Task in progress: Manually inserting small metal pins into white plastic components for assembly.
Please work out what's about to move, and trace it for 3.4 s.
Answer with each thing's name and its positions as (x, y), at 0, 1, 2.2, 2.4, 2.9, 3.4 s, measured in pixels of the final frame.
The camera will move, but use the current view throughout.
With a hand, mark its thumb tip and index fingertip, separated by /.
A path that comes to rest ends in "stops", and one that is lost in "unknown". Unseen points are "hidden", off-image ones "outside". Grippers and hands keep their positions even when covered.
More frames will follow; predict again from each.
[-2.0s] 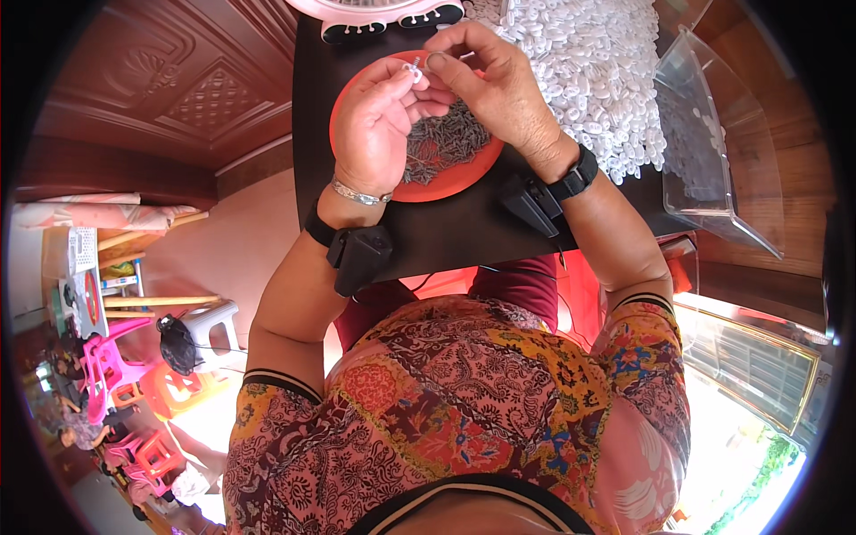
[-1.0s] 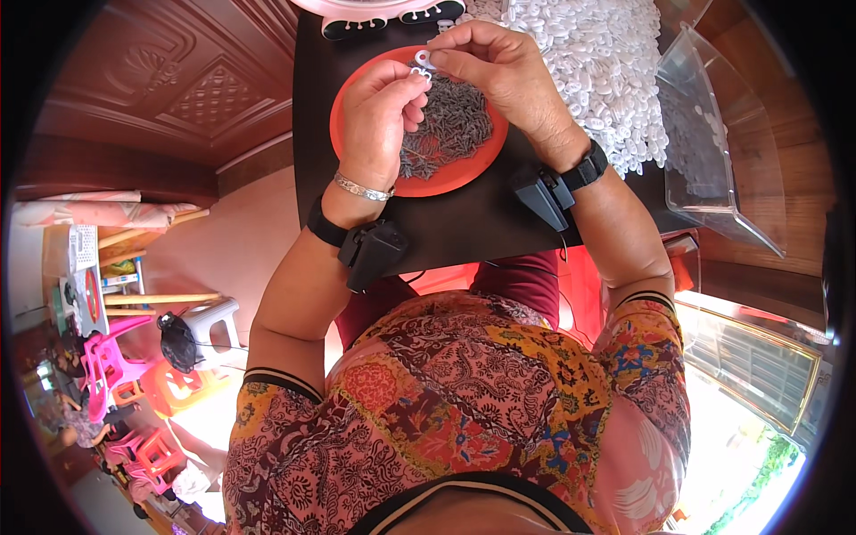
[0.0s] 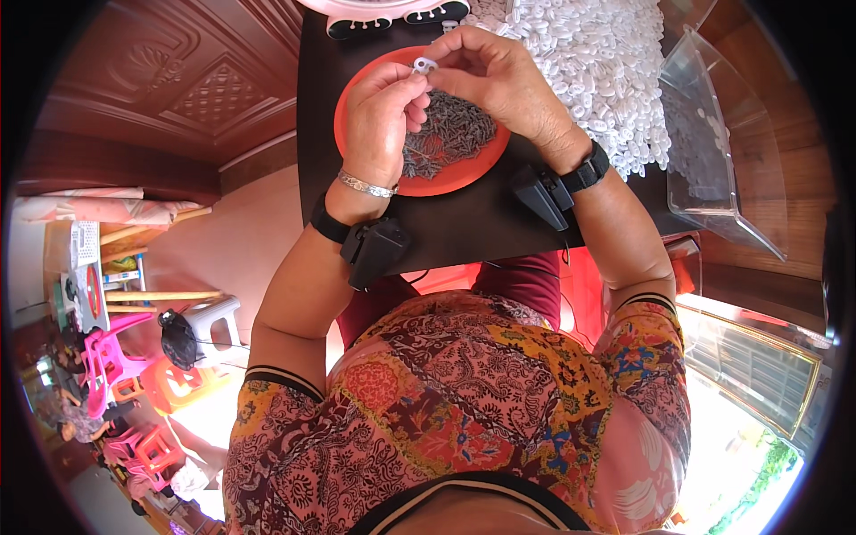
left hand: (417, 75)/(429, 81) (409, 65)/(428, 78) (388, 62)/(408, 74) (399, 55)/(417, 70) (394, 52)/(412, 68) (391, 50)/(411, 62)
right hand: (433, 76)/(430, 63) (424, 94)/(417, 66) (680, 3)/outside (712, 31)/(727, 25) (528, 106)/(533, 96) (574, 127)/(575, 117)

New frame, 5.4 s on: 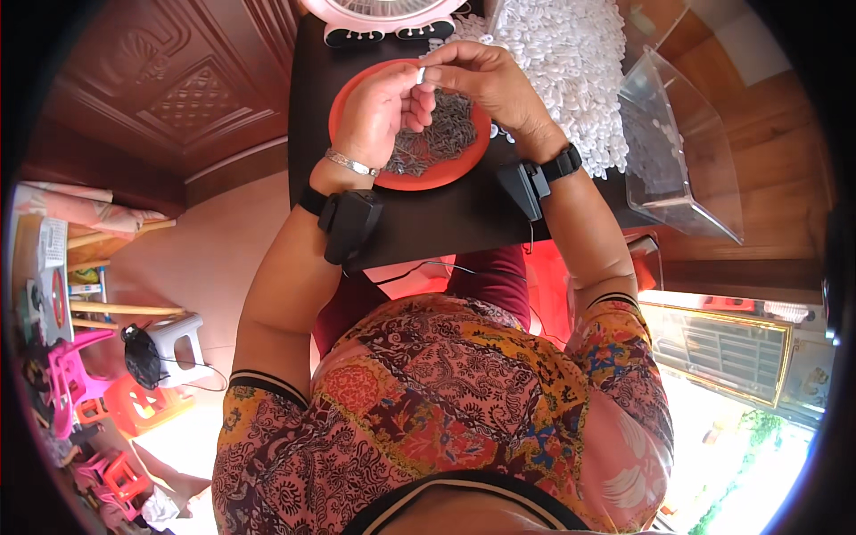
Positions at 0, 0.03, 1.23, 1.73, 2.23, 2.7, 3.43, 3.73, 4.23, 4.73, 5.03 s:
white plastic component: (420, 75) (419, 73) (384, 61) (379, 59) (390, 65) (393, 67) (390, 65) (392, 64) (426, 90) (417, 84) (420, 86)
left hand: (413, 69)/(430, 86) (411, 69)/(424, 84) (377, 63)/(391, 71) (373, 59)/(386, 68) (383, 65)/(395, 73) (388, 67)/(397, 76) (383, 64)/(395, 73) (384, 63)/(397, 72) (422, 88)/(427, 95) (415, 82)/(418, 99) (418, 84)/(419, 99)
right hand: (433, 77)/(423, 69) (431, 74)/(422, 67) (422, 117)/(419, 101) (418, 120)/(413, 113) (421, 86)/(423, 98) (429, 110)/(430, 105) (421, 123)/(421, 116) (426, 100)/(422, 90) (436, 81)/(429, 74) stops

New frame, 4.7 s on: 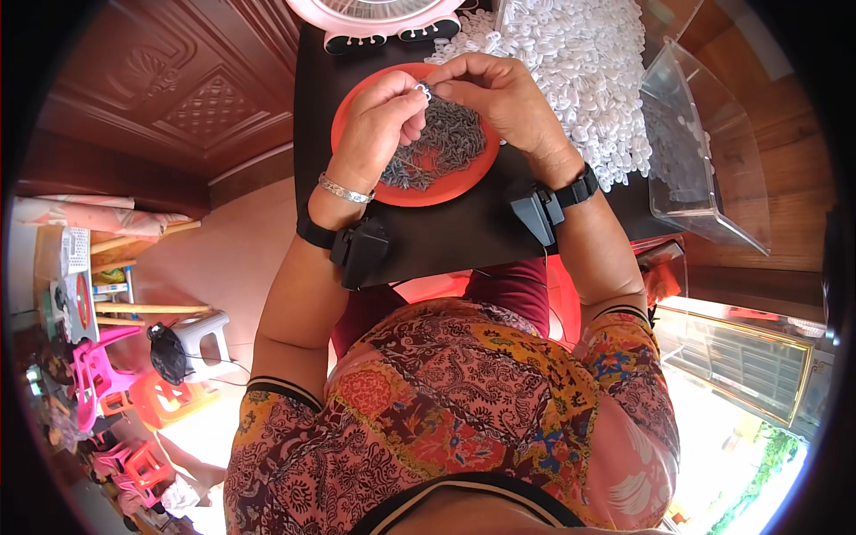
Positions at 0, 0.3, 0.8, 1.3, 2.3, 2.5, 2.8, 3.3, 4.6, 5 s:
white plastic component: (423, 92) (426, 94) (428, 97) hidden hidden (422, 82) (421, 78) (405, 79) (413, 88) (414, 89)
left hand: (420, 91)/(424, 108) (423, 93)/(426, 109) (426, 96)/(429, 111) (432, 105)/(433, 116) unknown
right hand: (442, 91)/(433, 83) (441, 94)/(431, 80) (443, 94)/(434, 86) (443, 107)/(432, 97) (508, 136)/(513, 126) (513, 125)/(522, 117) (448, 76)/(443, 72) (423, 88)/(411, 81) (441, 70)/(428, 64) (436, 73)/(426, 67)

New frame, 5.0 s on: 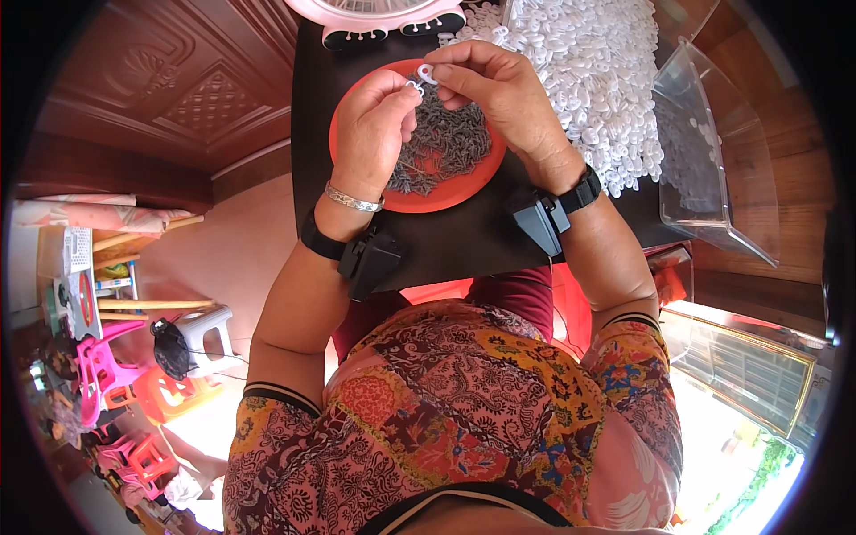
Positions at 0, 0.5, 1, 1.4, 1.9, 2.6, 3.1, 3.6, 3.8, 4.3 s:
white plastic component: (415, 88) (413, 86) (418, 94) (421, 96) (426, 96) (433, 98) (429, 102) (435, 106) (437, 108) (441, 112)
white plastic component: (427, 74) (416, 78) (420, 84) (423, 87) (427, 88) (435, 89) (429, 93) (435, 99) (437, 101) (441, 104)
left hand: (416, 89)/(419, 103) (407, 85)/(421, 95) (404, 79)/(419, 95) (404, 79)/(426, 95) (394, 87)/(423, 98) (404, 81)/(435, 82) (399, 82)/(438, 96) (403, 86)/(438, 100) (412, 85)/(445, 99) (417, 88)/(436, 110)
right hand: (438, 71)/(428, 64) (422, 95)/(415, 74) (422, 107)/(413, 69) (415, 104)/(411, 72) (414, 107)/(412, 93) (421, 112)/(429, 80) (425, 112)/(425, 89) (428, 116)/(433, 101) (430, 119)/(439, 92) (432, 129)/(443, 93)

